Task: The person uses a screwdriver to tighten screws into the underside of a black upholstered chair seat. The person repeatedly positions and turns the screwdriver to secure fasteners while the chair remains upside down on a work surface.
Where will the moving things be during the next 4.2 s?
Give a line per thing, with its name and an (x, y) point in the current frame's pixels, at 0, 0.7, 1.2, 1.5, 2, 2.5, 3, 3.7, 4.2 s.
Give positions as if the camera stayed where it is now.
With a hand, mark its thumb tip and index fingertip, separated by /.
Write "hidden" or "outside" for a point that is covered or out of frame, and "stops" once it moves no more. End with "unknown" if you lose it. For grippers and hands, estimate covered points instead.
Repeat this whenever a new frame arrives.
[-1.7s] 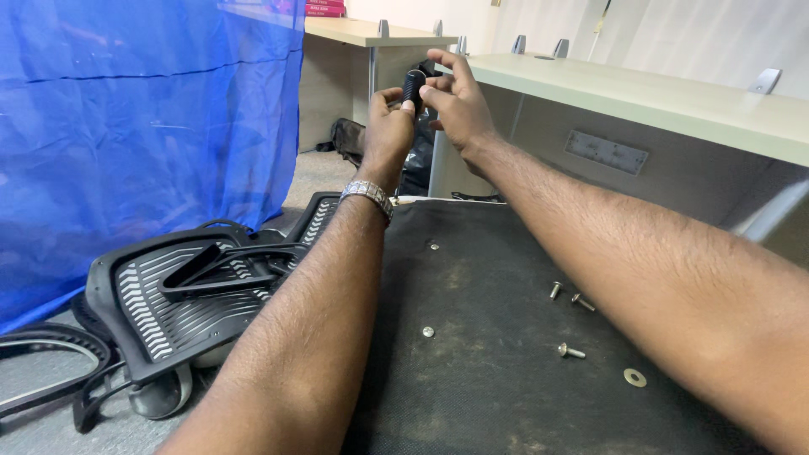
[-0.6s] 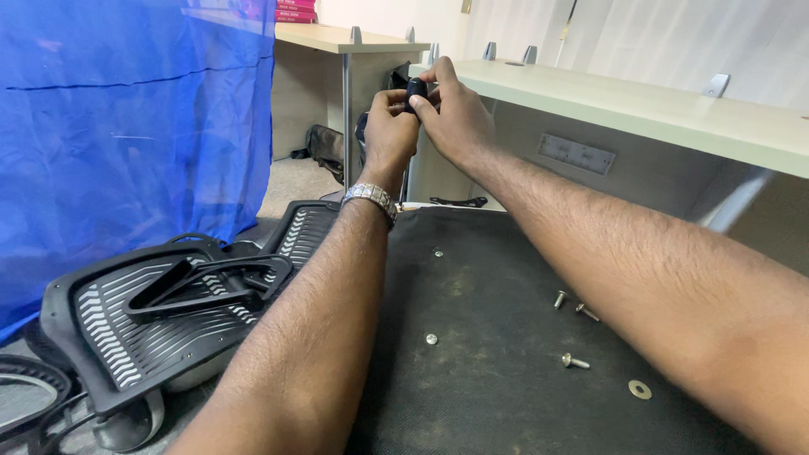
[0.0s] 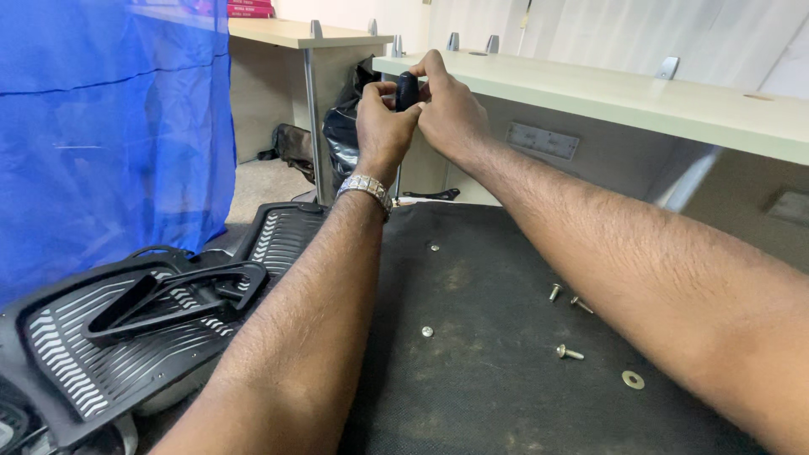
black-handled screwdriver: (406, 101) (414, 127) (421, 131) (419, 130) (418, 126) (420, 105) (401, 127) (413, 129) (432, 129)
left hand: (420, 106)/(392, 87) (411, 103)/(402, 93) (416, 107)/(419, 98) (409, 106)/(412, 88) (428, 123)/(404, 95) (427, 123)/(399, 86) (406, 109)/(382, 89) (405, 109)/(415, 103) (420, 123)/(415, 101)
right hand: (422, 101)/(419, 75) (437, 113)/(444, 66) (431, 101)/(431, 75) (422, 102)/(435, 74) (412, 96)/(439, 72) (409, 99)/(444, 76) (415, 102)/(430, 83) (428, 106)/(418, 72) (436, 105)/(449, 83)

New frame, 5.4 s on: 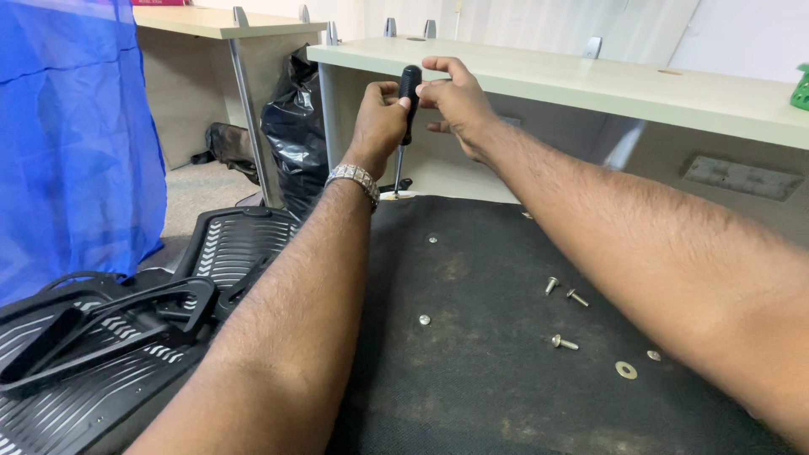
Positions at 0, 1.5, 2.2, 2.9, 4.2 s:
black-handled screwdriver: (407, 121) (358, 103) (355, 123) (375, 117) (388, 125)
left hand: (407, 100)/(395, 89) (359, 105)/(334, 77) (345, 97)/(348, 90) (370, 122)/(363, 91) (389, 101)/(385, 96)
right hand: (420, 91)/(422, 66) (348, 89)/(374, 78) (366, 78)/(348, 56) (372, 84)/(382, 63) (401, 96)/(395, 61)

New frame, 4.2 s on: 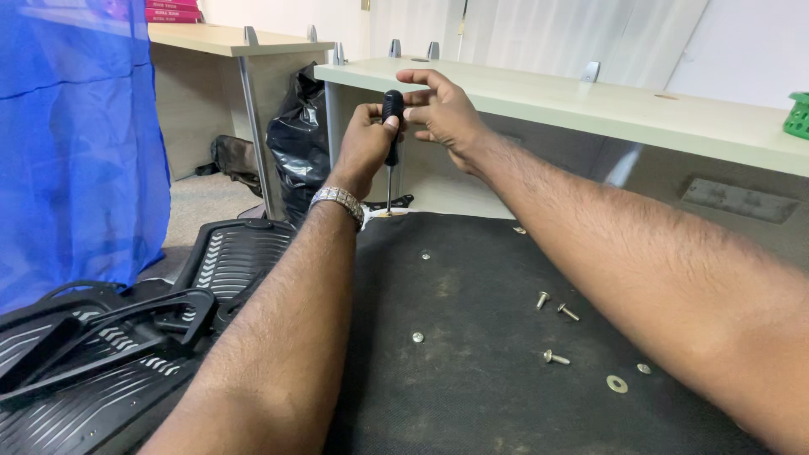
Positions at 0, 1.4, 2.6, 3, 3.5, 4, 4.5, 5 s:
black-handled screwdriver: (393, 143) (380, 119) (367, 140) (381, 140) (388, 120) (391, 138) (403, 142) (400, 141)
left hand: (395, 120)/(391, 115) (387, 130)/(374, 116) (364, 139)/(373, 142) (383, 139)/(365, 114) (407, 120)/(376, 88) (395, 118)/(384, 108) (403, 123)/(403, 118) (394, 127)/(386, 108)
right hand: (406, 115)/(401, 82) (383, 127)/(398, 124) (380, 114)/(362, 77) (378, 112)/(387, 84) (375, 103)/(401, 91) (417, 95)/(418, 109) (416, 113)/(407, 88) (409, 111)/(416, 89)

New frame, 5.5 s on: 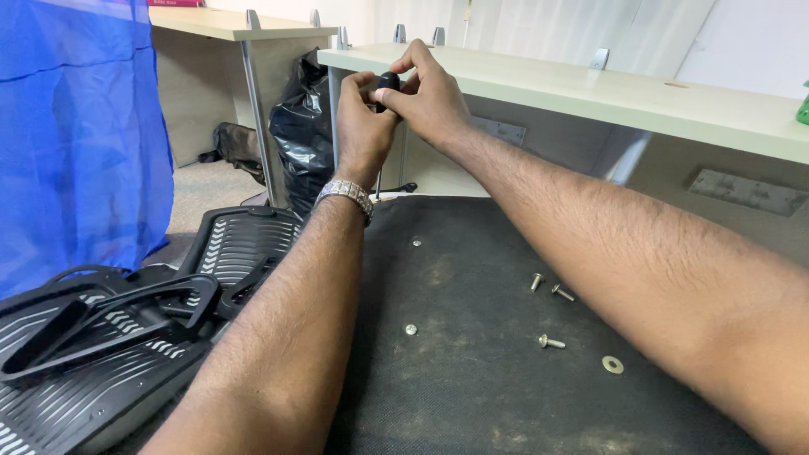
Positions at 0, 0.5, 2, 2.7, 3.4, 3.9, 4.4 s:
black-handled screwdriver: (383, 106) (376, 122) (363, 123) (391, 102) (387, 129) (400, 134) (400, 134)
left hand: (399, 97)/(368, 70) (382, 96)/(359, 82) (372, 132)/(351, 100) (402, 111)/(362, 73) (379, 104)/(386, 101) (392, 107)/(409, 112) (400, 116)/(402, 99)
right hand: (380, 95)/(400, 71) (383, 97)/(388, 71) (352, 99)/(369, 70) (377, 93)/(400, 74) (390, 121)/(390, 70) (413, 110)/(414, 85) (400, 105)/(417, 80)

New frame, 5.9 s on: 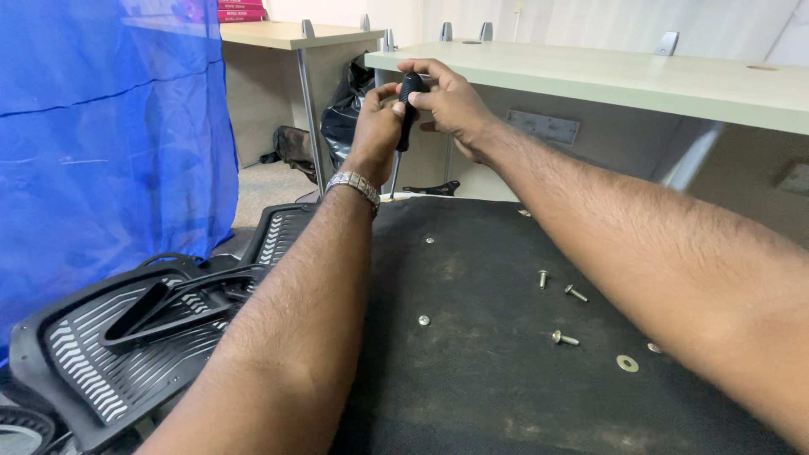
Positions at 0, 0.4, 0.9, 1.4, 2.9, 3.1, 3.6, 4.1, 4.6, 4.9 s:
black-handled screwdriver: (404, 128) (400, 129) (417, 110) (416, 109) (428, 103) (427, 102) (448, 135) (506, 217) (592, 312) (605, 341)
left hand: (402, 103)/(400, 87) (393, 107)/(398, 87) (431, 121)/(409, 86) (424, 109)/(409, 91) (439, 109)/(418, 87) (437, 113)/(411, 96) (456, 132)/(457, 125) (502, 226)/(496, 207) (569, 334)/(542, 297) (588, 362)/(565, 322)
right hand: (407, 102)/(399, 72) (403, 101)/(393, 72) (404, 98)/(428, 80) (409, 95)/(430, 86) (420, 107)/(427, 85) (413, 107)/(432, 84) (436, 114)/(469, 112) (507, 210)/(518, 199) (613, 345)/(606, 302) (625, 378)/(617, 327)

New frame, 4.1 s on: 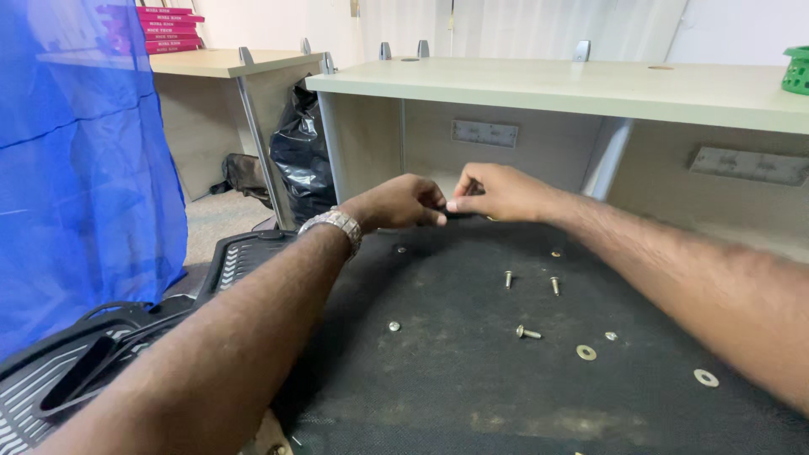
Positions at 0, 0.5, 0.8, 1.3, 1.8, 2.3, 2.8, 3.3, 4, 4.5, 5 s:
black-handled screwdriver: (453, 214) (524, 289) (535, 312) (592, 209) (456, 123) (421, 156) (418, 156) (419, 158) (420, 142) (425, 173) (421, 185)
left hand: (448, 222)/(443, 206) (504, 310)/(483, 281) (519, 332)/(501, 300) (515, 267)/(513, 258) (449, 203)/(446, 203) (426, 210)/(423, 218) (424, 208)/(422, 215) (424, 212)/(422, 219) (428, 198)/(426, 210) (407, 317)/(407, 295) (407, 282)/(408, 278)
right hand: (452, 207)/(462, 196) (542, 315)/(536, 279) (552, 342)/(547, 300) (640, 194)/(652, 150) (472, 97)/(482, 34) (427, 129)/(427, 92) (421, 127)/(420, 88) (411, 135)/(428, 98) (414, 118)/(425, 67) (423, 146)/(422, 86) (417, 155)/(420, 106)

